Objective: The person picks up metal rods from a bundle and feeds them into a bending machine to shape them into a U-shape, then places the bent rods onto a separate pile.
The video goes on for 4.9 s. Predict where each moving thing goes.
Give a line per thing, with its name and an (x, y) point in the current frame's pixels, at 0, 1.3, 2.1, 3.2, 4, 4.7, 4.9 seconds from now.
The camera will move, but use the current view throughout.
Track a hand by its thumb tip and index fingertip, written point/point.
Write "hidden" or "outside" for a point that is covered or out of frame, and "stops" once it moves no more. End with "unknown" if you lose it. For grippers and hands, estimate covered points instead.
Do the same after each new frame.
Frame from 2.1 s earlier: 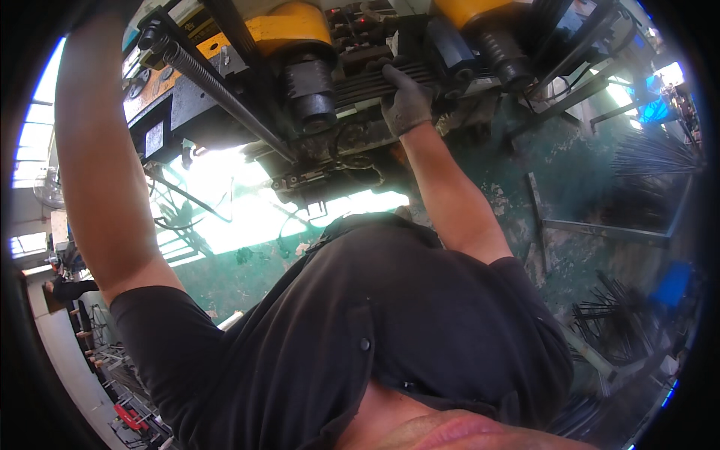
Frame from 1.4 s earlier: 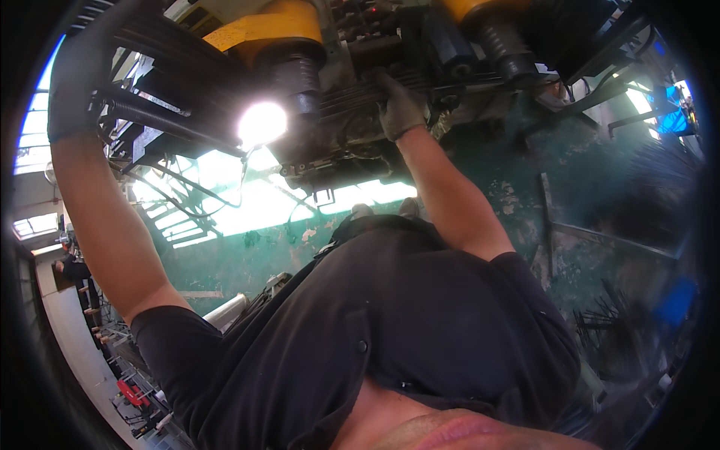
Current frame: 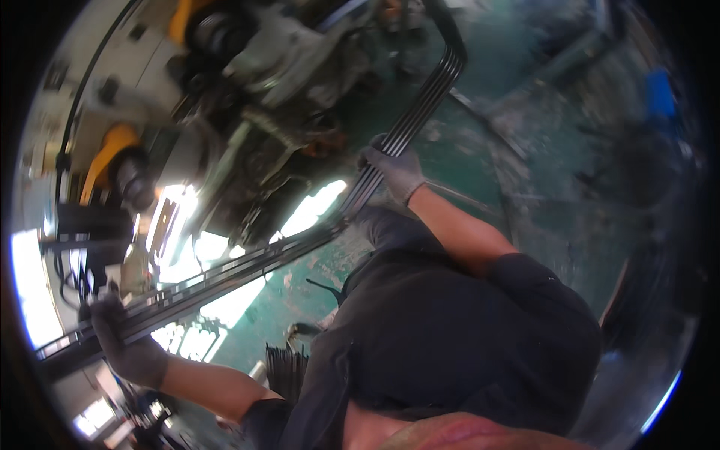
bunch of dark metal rods: hidden hidden hidden (314, 390) (309, 399) (328, 412) (324, 414)
left hand: (105, 311)/(103, 296) (511, 237)/(504, 227) outside outside (323, 410)/(323, 407) (337, 399)/(338, 396) (329, 409)/(331, 402)
right hand: (369, 148)/(371, 150) (600, 226)/(604, 222) (369, 307)/(357, 296) (319, 367)/(319, 363) (319, 348)/(315, 329) (332, 377)/(328, 368) (335, 372)/(330, 360)

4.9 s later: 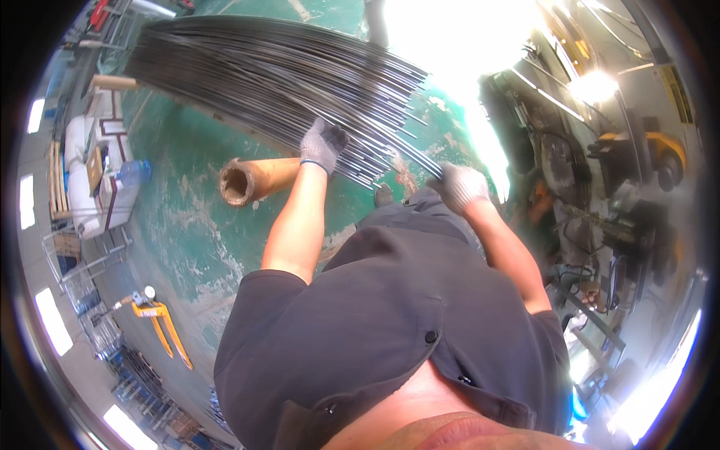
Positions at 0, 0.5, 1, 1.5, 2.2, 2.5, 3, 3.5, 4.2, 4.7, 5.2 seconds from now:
bunch of dark metal rods: (326, 115) (399, 150) (558, 201) (631, 199) (643, 175) (640, 167) (638, 173) (629, 162) (635, 158) (635, 139) (614, 133)
left hand: (319, 117)/(331, 124) (363, 108)/(370, 107) (526, 63)/(531, 60) (619, 43)/(625, 48) (582, 14)/(586, 18) (590, 32)/(593, 37) (583, 20)/(586, 24) (597, 73)/(596, 70) (600, 52)/(602, 54) outside outside
right hand: (435, 183)/(450, 183) (542, 274)/(546, 283) (585, 298)/(584, 294) (618, 280)/(617, 277) (651, 237)/(648, 239) (649, 216)/(646, 216) (651, 219)/(646, 218) (644, 199)/(643, 203) (647, 197)/(643, 196) (653, 223)/(650, 215) (582, 235)/(575, 234)

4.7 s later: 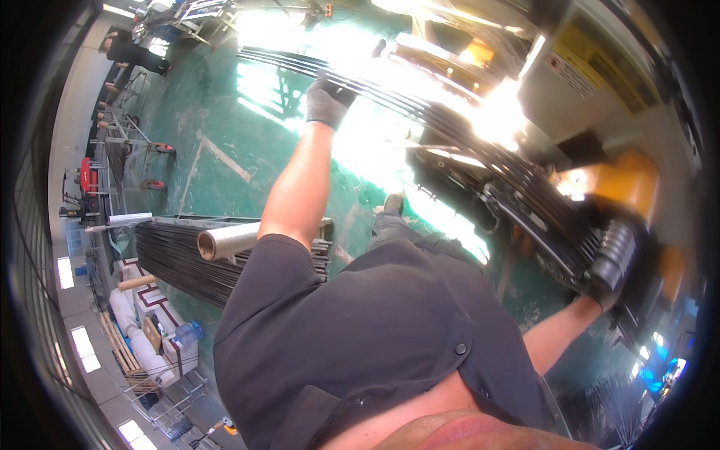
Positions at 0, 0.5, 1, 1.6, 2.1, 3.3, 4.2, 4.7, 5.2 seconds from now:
bunch of dark metal rods: (551, 208) (529, 196) (576, 245) (546, 254) (552, 247) (609, 249) (624, 287) (626, 294) (608, 247)
left hand: (319, 71)/(338, 67) (238, 53)/(252, 51) (233, 52)/(252, 49) (367, 121)/(380, 127) (479, 211)/(477, 204) (427, 123)/(452, 128) unknown
right hand: (631, 256)/(627, 243) (533, 315)/(524, 318) (530, 310)/(523, 313) (544, 305)/(536, 308) (544, 303)/(538, 304) (632, 257)/(632, 255) stops

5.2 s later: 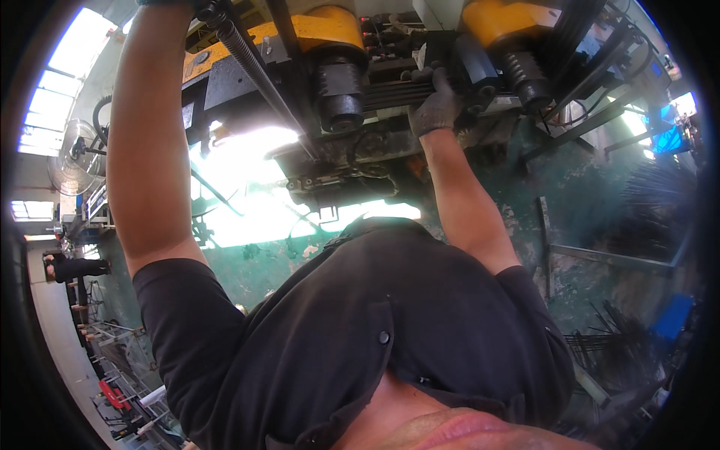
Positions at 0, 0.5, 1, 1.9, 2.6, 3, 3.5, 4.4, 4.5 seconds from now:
bunch of dark metal rods: (399, 93) (398, 95) (402, 95) (410, 105) (414, 106) (531, 232) (590, 407) hidden hidden
right hand: (438, 66)/(435, 66) (440, 71)/(432, 65) (438, 69)/(435, 68) (418, 87)/(420, 82) (418, 89)/(419, 82) (501, 202)/(507, 200) (599, 392)/(594, 391) (579, 376)/(582, 375) (550, 377)/(552, 375)

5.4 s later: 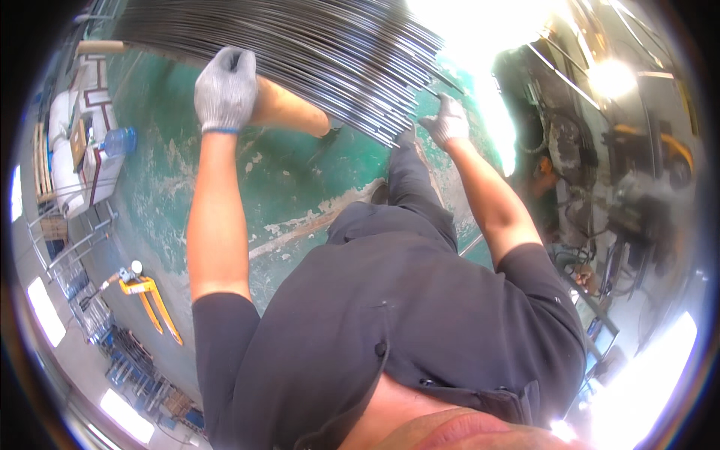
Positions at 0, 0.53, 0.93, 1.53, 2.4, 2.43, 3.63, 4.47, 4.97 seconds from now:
bunch of dark metal rods: hidden hidden (336, 45) (345, 46) (548, 188) (555, 189) (647, 161) (645, 162) (645, 169)
left hand: (252, 50)/(245, 54) (247, 78)/(244, 73) (247, 75)/(244, 69) (393, 77)/(390, 67) (505, 29)/(518, 37) (518, 20)/(528, 25) (624, 46)/(627, 53) (613, 32)/(616, 35) (619, 32)/(620, 31)
right hand: (424, 119)/(443, 95) (375, 79)/(387, 68) (375, 71)/(381, 68) (464, 127)/(480, 132) (567, 259)/(567, 268) (569, 265)/(569, 272) (654, 202)/(650, 199) (652, 218)/(647, 217) (651, 221)/(646, 218)

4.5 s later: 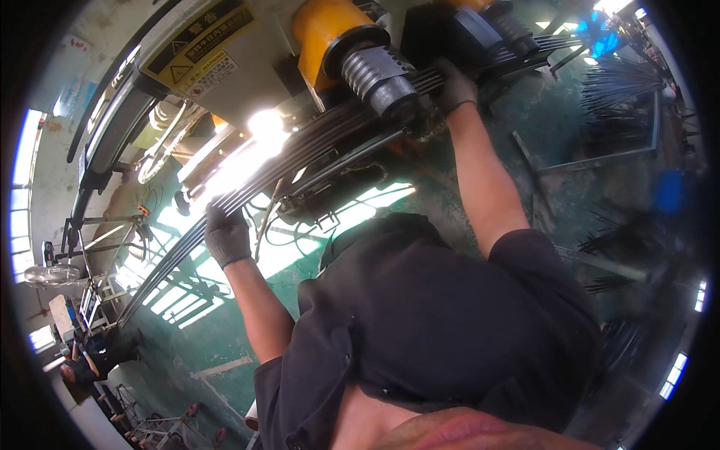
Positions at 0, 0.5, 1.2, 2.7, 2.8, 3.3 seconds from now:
bunch of dark metal rods: (366, 112) (375, 104) (363, 116) (313, 148) (300, 158) (286, 170)
left hand: (208, 206)/(208, 196) (201, 201)/(194, 189) (196, 209)/(194, 194) (135, 315)/(139, 306) (132, 312)/(134, 303) (134, 305)/(135, 294)
right hand: (441, 59)/(439, 62) (442, 53)/(439, 58) (430, 59)/(426, 63) (452, 210)/(455, 224) (453, 212)/(456, 226) (426, 194)/(434, 205)

